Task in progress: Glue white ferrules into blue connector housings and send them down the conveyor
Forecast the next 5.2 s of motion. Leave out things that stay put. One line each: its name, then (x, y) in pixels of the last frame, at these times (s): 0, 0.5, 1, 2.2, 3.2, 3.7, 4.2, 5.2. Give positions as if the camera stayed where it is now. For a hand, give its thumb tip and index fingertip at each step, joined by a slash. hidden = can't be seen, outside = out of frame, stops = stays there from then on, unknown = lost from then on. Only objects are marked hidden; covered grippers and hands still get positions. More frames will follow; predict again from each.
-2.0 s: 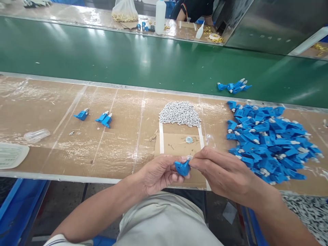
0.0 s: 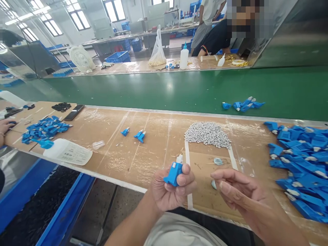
blue connector housing: (174, 174) (130, 135) hidden hidden hidden hidden (138, 128) (138, 128)
bunch of blue connector housings: (245, 105) (245, 105) (245, 105) (244, 82) hidden hidden hidden hidden
blue connector housing: hidden hidden hidden hidden hidden hidden (305, 188) (195, 163)
left hand: (173, 172)/(183, 172) (131, 125)/(129, 129) (138, 118)/(129, 113) (244, 99)/(237, 91) outside outside/(315, 138) (284, 232)/(288, 232) (197, 159)/(202, 160)

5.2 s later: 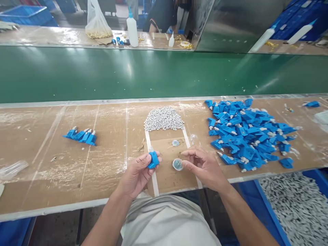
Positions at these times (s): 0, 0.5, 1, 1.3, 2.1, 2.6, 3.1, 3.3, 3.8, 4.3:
blue connector housing: (153, 160) (151, 162) (172, 165) (175, 165) (171, 165) (151, 161) (147, 158) (147, 159) (148, 157) (147, 161)
thin wooden glue stick: (180, 163) (176, 164) (191, 156) (185, 159) (178, 159) (181, 157) (169, 161) (169, 161) hidden hidden
small white ferrule: hidden hidden hidden hidden hidden hidden hidden (160, 129) (169, 150) (180, 154)
left hand: (153, 156)/(159, 154) (153, 158)/(161, 156) (171, 161)/(180, 165) (175, 162)/(183, 167) (173, 162)/(180, 168) (155, 159)/(161, 161) (152, 158)/(160, 162) (153, 158)/(161, 163) (152, 155)/(160, 155) (150, 158)/(157, 156)
right hand: (183, 161)/(182, 156) (181, 165)/(177, 167) (203, 154)/(201, 155) (195, 160)/(194, 160) (187, 162)/(183, 160) (186, 154)/(183, 151) (165, 130)/(163, 133) (163, 130)/(164, 134) (171, 150)/(169, 151) (182, 155)/(178, 154)

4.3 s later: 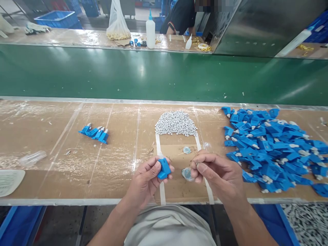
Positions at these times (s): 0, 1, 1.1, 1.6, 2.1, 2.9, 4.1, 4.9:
blue connector housing: (163, 168) (175, 168) (174, 168) (179, 171) (111, 138) (104, 138) stops
blue connector housing: hidden hidden hidden hidden hidden (229, 145) (195, 171) (168, 161)
thin wooden glue stick: hidden hidden hidden hidden hidden hidden (199, 160) (189, 172)
small white ferrule: (196, 164) (180, 164) (179, 164) (185, 168) hidden hidden hidden hidden
left hand: (163, 163)/(170, 162) (176, 164)/(181, 166) (176, 163)/(181, 166) (182, 165)/(183, 175) (121, 139)/(118, 138) (198, 170)/(199, 170) (204, 161)/(203, 178) (170, 157)/(175, 159)
right hand: (199, 165)/(194, 164) (181, 166)/(181, 168) (180, 167)/(180, 168) (185, 169)/(180, 158) (202, 152)/(199, 145) (231, 142)/(230, 143) (205, 160)/(198, 153) (193, 174)/(186, 173)

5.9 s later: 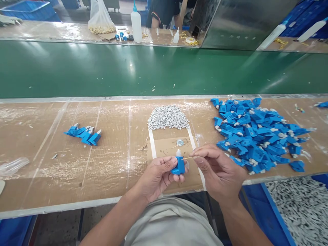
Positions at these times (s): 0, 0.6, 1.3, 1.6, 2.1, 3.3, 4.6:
blue connector housing: (178, 165) (177, 165) (156, 160) (153, 162) (154, 162) stops
thin wooden glue stick: (189, 158) (184, 161) (182, 164) stops
left hand: (179, 159)/(185, 166) (178, 159)/(184, 167) (156, 154)/(161, 158) (153, 155)/(159, 160) (154, 155)/(158, 162) (154, 154)/(159, 160) (154, 155)/(159, 159)
right hand: (196, 157)/(195, 158) (190, 162)/(186, 162) (178, 135)/(174, 137) (165, 129)/(162, 133) (166, 128)/(163, 131) (187, 121)/(187, 120) (180, 132)/(178, 138)

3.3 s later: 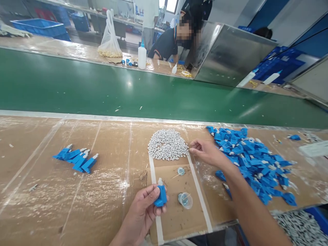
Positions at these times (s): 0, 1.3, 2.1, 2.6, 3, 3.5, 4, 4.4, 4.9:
blue connector housing: (160, 195) (161, 195) (161, 196) (160, 197) (160, 196) (170, 193) (172, 186) (169, 184) (171, 188)
small white ferrule: hidden hidden hidden hidden (191, 155) (204, 178) (202, 169) (200, 170) (200, 169)
left hand: (160, 188)/(164, 194) (160, 189)/(163, 193) (159, 189)/(163, 193) (159, 190)/(163, 193) (159, 190)/(163, 194) (171, 185)/(174, 189) (172, 180)/(175, 184) (169, 179)/(172, 183) (173, 182)/(176, 187)
right hand: (189, 148)/(189, 147) (183, 159)/(182, 166) (176, 155)/(176, 158) (171, 161)/(173, 166) (192, 152)/(190, 156) (205, 178)/(203, 180) (209, 173)/(202, 172) (206, 172)/(200, 174) (205, 170)/(204, 174)

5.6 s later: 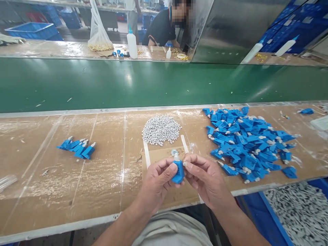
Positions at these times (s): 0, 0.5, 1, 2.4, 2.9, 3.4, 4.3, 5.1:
blue connector housing: hidden hidden hidden hidden hidden (205, 118) (157, 173) (168, 179)
thin wooden glue stick: (176, 175) (176, 175) (176, 175) (176, 175) (176, 175) (176, 175) (179, 174) (187, 174)
left hand: (177, 164)/(183, 171) (176, 163)/(181, 168) (177, 165)/(183, 173) (144, 166)/(145, 161) unknown
right hand: (187, 163)/(185, 169) (181, 162)/(180, 168) (185, 166)/(179, 158) (191, 143)/(187, 143) (215, 131)/(213, 131) (200, 120)/(201, 121) (181, 172)/(181, 173) (194, 169)/(192, 172)

